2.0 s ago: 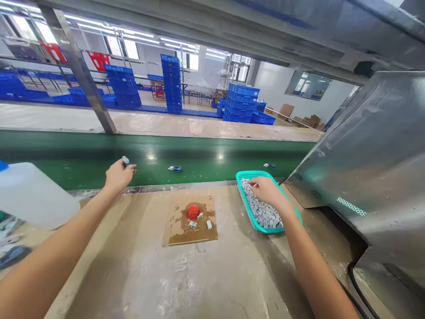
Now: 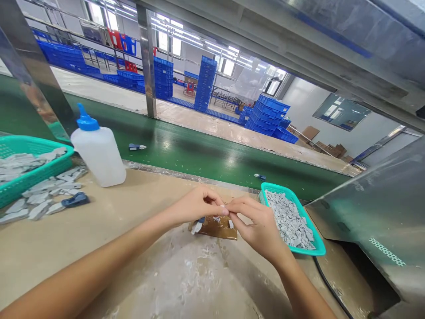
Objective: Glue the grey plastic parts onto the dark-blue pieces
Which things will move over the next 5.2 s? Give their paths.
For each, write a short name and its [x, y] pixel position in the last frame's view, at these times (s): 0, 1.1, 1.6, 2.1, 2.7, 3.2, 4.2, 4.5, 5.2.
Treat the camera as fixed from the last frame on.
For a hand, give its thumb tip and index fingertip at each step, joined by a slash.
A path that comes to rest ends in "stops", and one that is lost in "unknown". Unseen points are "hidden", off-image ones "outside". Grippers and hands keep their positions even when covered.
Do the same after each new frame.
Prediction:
dark-blue piece with grey tip: [197, 226] [202, 180] [208, 185] [219, 193] [209, 174] [156, 153] stops
dark-blue piece with grey tip: [260, 176] [260, 176] [260, 176] [260, 176] [260, 176] [260, 176] [225, 190] [221, 190] [208, 180]
small grey plastic part: [225, 208] [222, 205] [225, 200] [224, 198] hidden hidden hidden hidden hidden
small grey plastic part: hidden hidden hidden hidden hidden hidden [251, 197] [237, 201] [222, 204]
left hand: [230, 214]/[226, 218] [204, 183]/[209, 178] [212, 190]/[213, 183] [223, 201]/[220, 194] [209, 177]/[206, 167] [195, 166]/[207, 156] [239, 193]/[237, 196] [239, 199]/[234, 203] [211, 186]/[217, 177]
right hand: [231, 210]/[222, 214] [228, 207]/[221, 211] [230, 203]/[225, 206] [227, 203]/[223, 198] [259, 190]/[251, 181] [276, 209]/[266, 209] [255, 197]/[252, 197] [242, 201]/[236, 209] [228, 206]/[222, 209]

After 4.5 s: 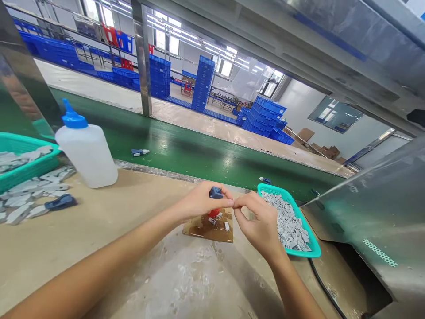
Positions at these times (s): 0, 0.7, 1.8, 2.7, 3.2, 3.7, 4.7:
dark-blue piece with grey tip: [216, 192] [202, 182] [217, 187] [207, 166] [118, 147] stops
dark-blue piece with grey tip: [264, 181] [264, 181] [264, 181] [264, 181] [240, 183] [217, 185] [204, 179]
small grey plastic part: [233, 203] [218, 206] [231, 192] hidden hidden hidden hidden
small grey plastic part: hidden hidden hidden hidden [265, 193] [239, 198] [221, 204]
left hand: [235, 201]/[230, 205] [207, 187]/[213, 178] [221, 193]/[221, 188] [203, 168]/[201, 156] [207, 171]/[215, 169] [230, 192]/[227, 180] [213, 185]/[213, 177]
right hand: [238, 203]/[232, 211] [224, 208]/[218, 211] [233, 199]/[231, 195] [268, 201]/[260, 195] [273, 198]/[263, 194] [240, 200]/[234, 189] [227, 205]/[220, 209]

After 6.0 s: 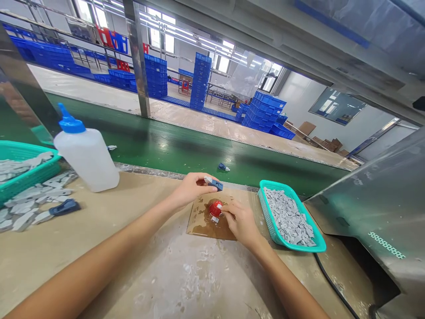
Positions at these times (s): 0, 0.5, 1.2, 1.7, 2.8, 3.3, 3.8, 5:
dark-blue piece with grey tip: [214, 184] [224, 192] [215, 175] [133, 155] stops
dark-blue piece with grey tip: [224, 167] [224, 167] hidden hidden [233, 194] [200, 204] hidden hidden
white glue bottle with blue nozzle: [87, 157] [87, 157] [87, 157] [87, 157] [87, 157] [87, 157] hidden [183, 206]
small grey plastic part: [220, 207] [229, 194] hidden hidden hidden hidden hidden hidden
small grey plastic part: hidden hidden hidden hidden [248, 197] [235, 204] [271, 196] [298, 182]
left hand: [219, 190]/[220, 185] [226, 197]/[229, 193] [218, 181]/[211, 165] [189, 165]/[199, 161] [253, 200]/[250, 202] [217, 200]/[209, 193] unknown
right hand: [227, 208]/[218, 212] [234, 200]/[229, 197] [257, 190]/[252, 182] [275, 206]/[268, 205] [249, 202]/[248, 195] [247, 208]/[238, 210] [281, 201]/[274, 203] [302, 188]/[299, 186]

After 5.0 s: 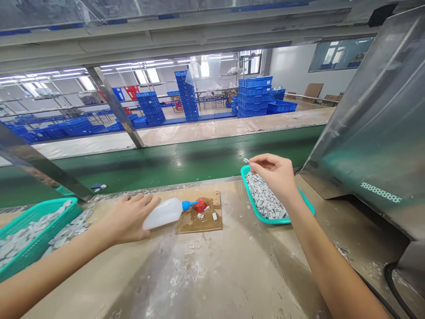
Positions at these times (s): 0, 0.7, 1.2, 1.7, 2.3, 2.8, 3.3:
dark-blue piece with grey tip: hidden hidden hidden [100, 225] [164, 203] [191, 190] [190, 187]
white glue bottle with blue nozzle: [163, 213] [161, 212] [145, 197] [113, 195] stops
small grey plastic part: [246, 160] [240, 166] [216, 192] [204, 200] [202, 202] [199, 194] [201, 201]
left hand: [146, 227]/[156, 208] [141, 222]/[154, 204] [147, 207]/[142, 192] [104, 222]/[95, 208] [148, 203]/[151, 194] [175, 189]/[181, 185] [178, 195]/[183, 187]
right hand: [250, 164]/[250, 163] [244, 169]/[242, 169] [221, 193]/[216, 195] [209, 201]/[205, 205] [208, 203]/[203, 208] [204, 196]/[200, 202] [206, 200]/[203, 205]

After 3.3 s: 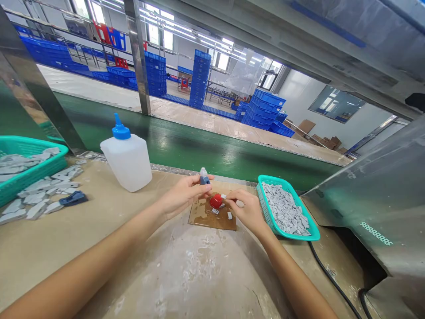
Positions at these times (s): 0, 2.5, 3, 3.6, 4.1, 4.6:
dark-blue piece with grey tip: [205, 178] [195, 160] [101, 151] stops
small grey plastic part: hidden hidden hidden [29, 270] [31, 270] [83, 276]
left hand: [212, 186]/[215, 179] [202, 166]/[201, 155] [111, 249]/[126, 214] outside outside outside
right hand: [229, 198]/[225, 202] [270, 198]/[267, 199] unknown

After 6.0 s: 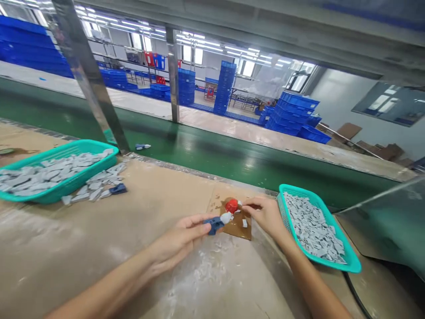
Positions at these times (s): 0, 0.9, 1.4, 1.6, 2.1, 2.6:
dark-blue piece with grey tip: [217, 222] [215, 209] [224, 218] [223, 221] [220, 218] [221, 218]
small grey plastic part: [240, 203] [237, 198] [242, 194] [241, 198] [229, 215] [226, 220]
left hand: [214, 225]/[218, 218] [215, 206]/[222, 207] [227, 229]/[221, 218] [226, 231]/[219, 222] [225, 227]/[217, 220] [227, 227]/[217, 219]
right hand: [245, 205]/[241, 206] [242, 201]/[236, 204] [247, 200]/[240, 204] [245, 203]/[240, 207] [235, 220]/[229, 218] [233, 223]/[225, 226]

